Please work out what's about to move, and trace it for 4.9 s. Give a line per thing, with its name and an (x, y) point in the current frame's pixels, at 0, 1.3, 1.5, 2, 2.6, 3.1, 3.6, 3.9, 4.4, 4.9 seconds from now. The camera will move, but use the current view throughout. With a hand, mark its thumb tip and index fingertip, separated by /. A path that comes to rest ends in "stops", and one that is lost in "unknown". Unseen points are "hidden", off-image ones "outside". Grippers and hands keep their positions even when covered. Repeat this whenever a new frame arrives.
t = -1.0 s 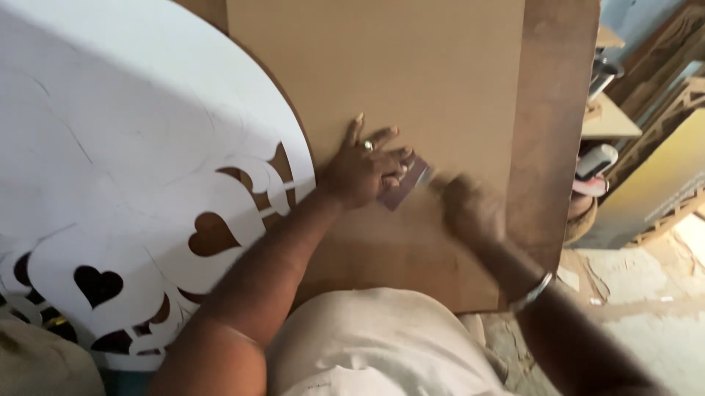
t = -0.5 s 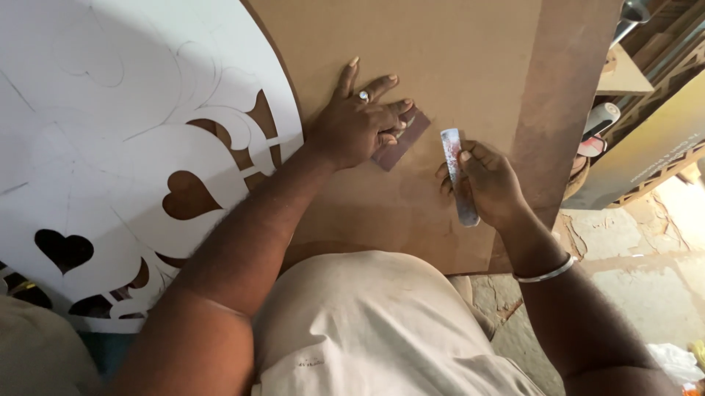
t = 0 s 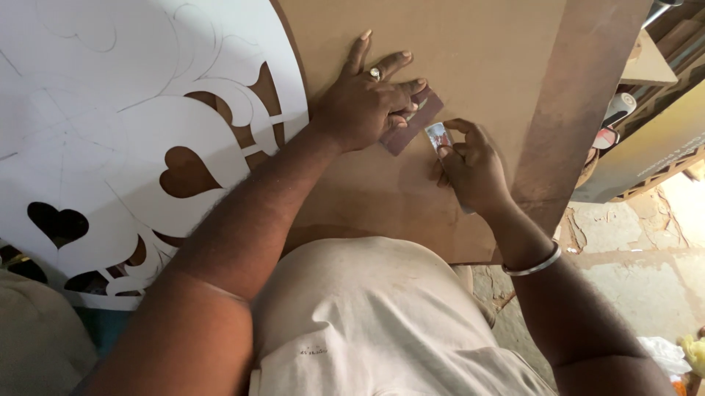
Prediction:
flat metal blade with orange marks: (451, 167) (428, 173) (448, 150) (447, 152) (424, 176) (424, 175) (441, 155) (429, 173) (442, 155) (450, 158)
right hand: (445, 149)/(443, 130) (436, 151)/(430, 144) (432, 149)/(426, 133) (431, 150)/(424, 133) (437, 150)/(429, 142) (435, 155)/(427, 141) (437, 145)/(428, 133) (441, 152)/(428, 138) stops

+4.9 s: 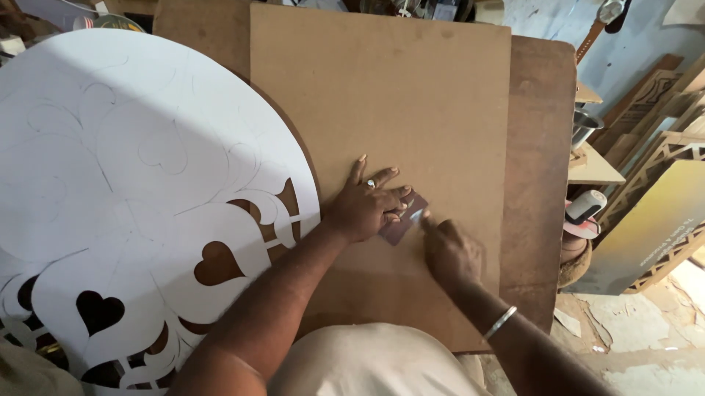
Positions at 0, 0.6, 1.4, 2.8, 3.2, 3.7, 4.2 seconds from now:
small maroon sandpaper piece: (404, 218) (404, 218) (404, 218) (401, 221) (353, 192) (27, 57) hidden
flat metal blade with orange marks: (434, 242) (458, 252) (463, 267) (462, 280) (465, 286) (469, 283) (472, 285)
left hand: (398, 221)/(402, 209) (395, 218)/(397, 208) (394, 221)/(398, 203) (380, 265)/(403, 224) (346, 233)/(360, 201) (86, 80)/outside (36, 1)/outside
right hand: (424, 241)/(416, 227) (467, 226)/(445, 216) (483, 245)/(450, 233) (472, 253)/(451, 255) (475, 261)/(457, 262) (475, 256)/(462, 255) (480, 258)/(464, 257)

